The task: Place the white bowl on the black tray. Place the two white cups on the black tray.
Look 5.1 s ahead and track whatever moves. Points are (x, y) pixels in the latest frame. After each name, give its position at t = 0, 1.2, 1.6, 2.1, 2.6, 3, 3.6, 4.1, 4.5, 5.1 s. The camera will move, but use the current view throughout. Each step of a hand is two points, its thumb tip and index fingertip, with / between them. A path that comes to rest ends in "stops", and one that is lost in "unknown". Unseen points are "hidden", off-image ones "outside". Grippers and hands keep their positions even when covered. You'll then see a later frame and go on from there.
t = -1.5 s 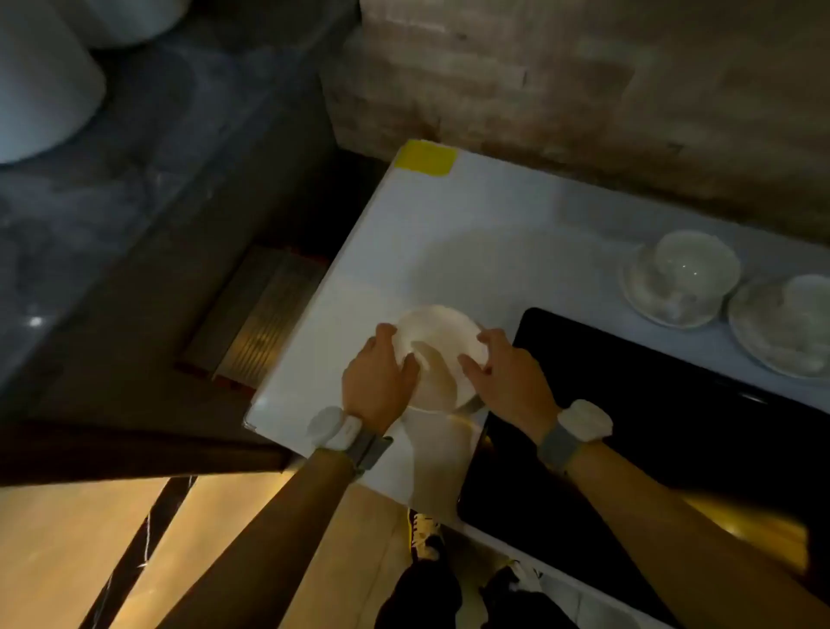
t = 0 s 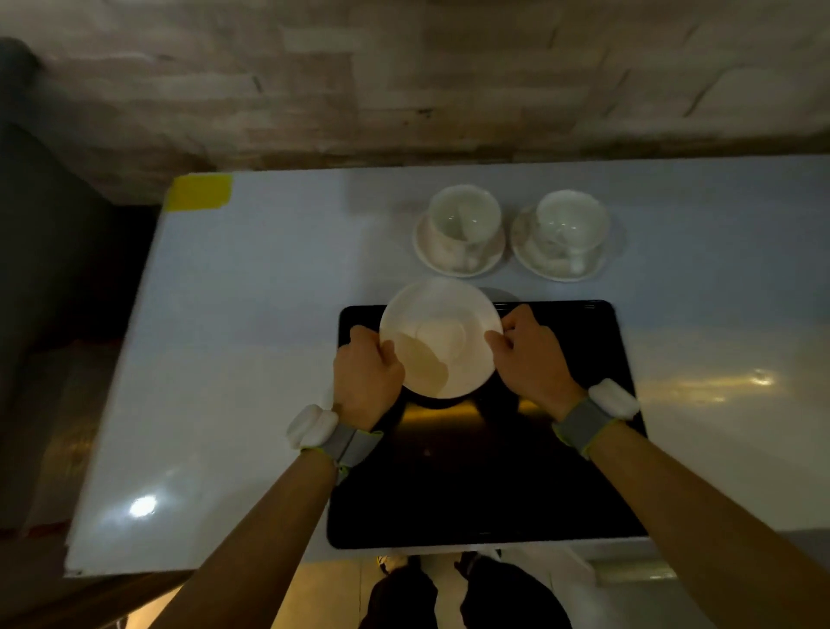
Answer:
shallow white bowl: (441, 337) (583, 344) (581, 345) (574, 353) stops
white cup with handle: (571, 228) (571, 228) (571, 228) (571, 228) (571, 228) (570, 227) (576, 223) (511, 250) (417, 295) (368, 328)
left hand: (386, 337)/(376, 346) (533, 342)/(523, 344) (533, 342)/(519, 345) (534, 301)/(509, 312) (559, 216)/(535, 218) (556, 226)/(534, 221) (551, 229)/(561, 232) (479, 260)/(488, 242) (384, 309)/(398, 293) (338, 336)/(343, 314)
right hand: (487, 332)/(502, 334) (628, 348)/(647, 349) (622, 346)/(641, 349) (635, 310)/(648, 317) (620, 221)/(628, 220) (597, 230)/(595, 216) (601, 229)/(598, 216) (540, 258)/(537, 234) (446, 300)/(441, 276) (396, 333)/(397, 311)

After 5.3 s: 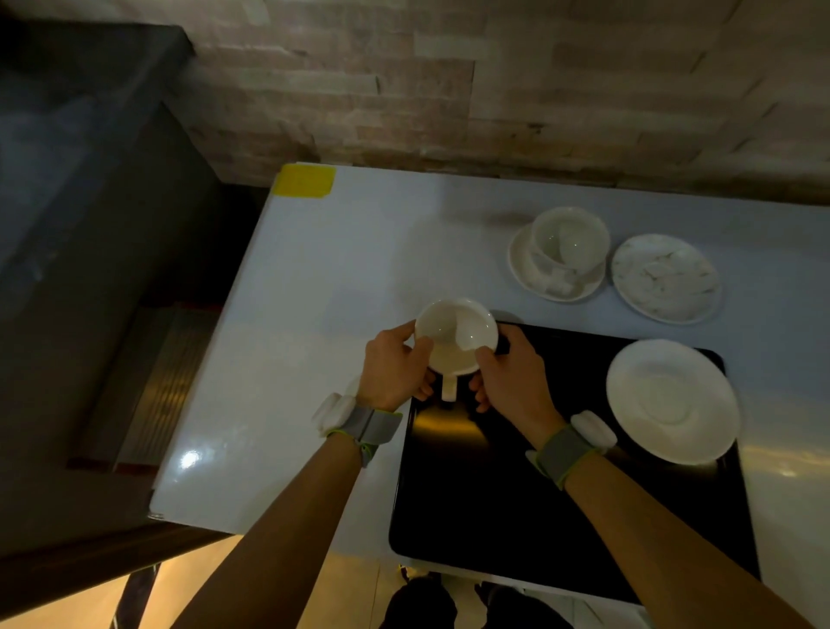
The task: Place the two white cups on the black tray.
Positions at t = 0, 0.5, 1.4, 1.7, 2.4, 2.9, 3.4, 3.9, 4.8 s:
white cup with handle: (568, 245) (568, 245) (568, 245) (569, 241) (566, 245) (582, 269) (590, 337) (586, 356) (586, 355)
left hand: (423, 339)/(428, 317) (422, 340)/(424, 316) (522, 246)/(517, 248) (546, 236)/(526, 229) (551, 246)/(536, 251) (559, 274)/(552, 267) (565, 341)/(561, 338) (560, 362)/(556, 354) (561, 357)/(547, 345)
right hand: (482, 348)/(485, 326) (477, 347)/(485, 326) (618, 237)/(631, 220) (616, 229)/(629, 222) (601, 249)/(596, 232) (618, 277)/(613, 255) (625, 348)/(619, 321) (617, 366)/(613, 339) (612, 362)/(612, 337)

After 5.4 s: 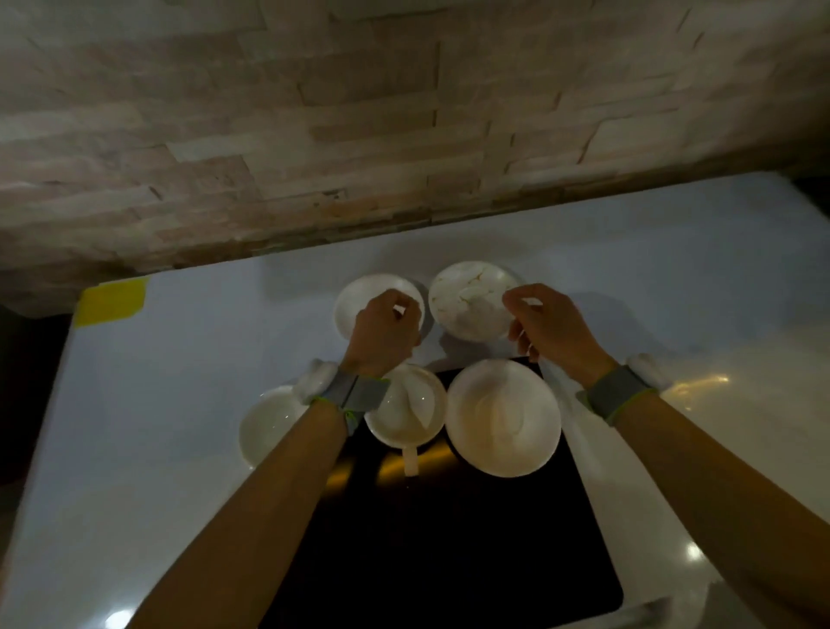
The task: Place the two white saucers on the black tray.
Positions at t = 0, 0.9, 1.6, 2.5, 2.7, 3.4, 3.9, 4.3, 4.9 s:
white saucer with gold marbling: (475, 301) (475, 303) (508, 329) (506, 408) (501, 412) (500, 414) (509, 427) stops
left hand: (413, 304)/(417, 309) (435, 310)/(433, 302) (462, 341)/(465, 321) (471, 423)/(458, 385) (464, 427)/(451, 390) (467, 432)/(441, 390) (412, 336)/(408, 325) (341, 323)/(327, 316) (331, 327)/(334, 318)
right hand: (505, 297)/(503, 300) (509, 305)/(513, 295) (555, 328)/(556, 317) (555, 407)/(551, 388) (552, 410)/(548, 391) (545, 413)/(548, 393) (500, 311)/(505, 306) (427, 292)/(438, 279) (418, 311)/(420, 300)

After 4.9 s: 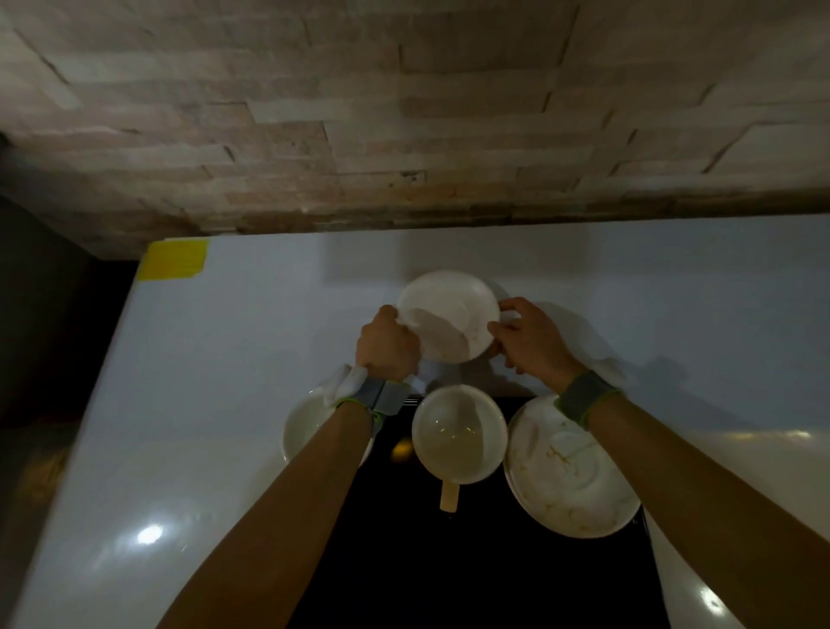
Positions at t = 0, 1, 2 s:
plain white saucer: (449, 316) (592, 423) (568, 458)
left hand: (393, 326)/(396, 315) (547, 434)/(542, 417) (527, 472)/(505, 434)
right hand: (490, 324)/(493, 310) (668, 447)/(663, 423) (633, 483)/(636, 445)

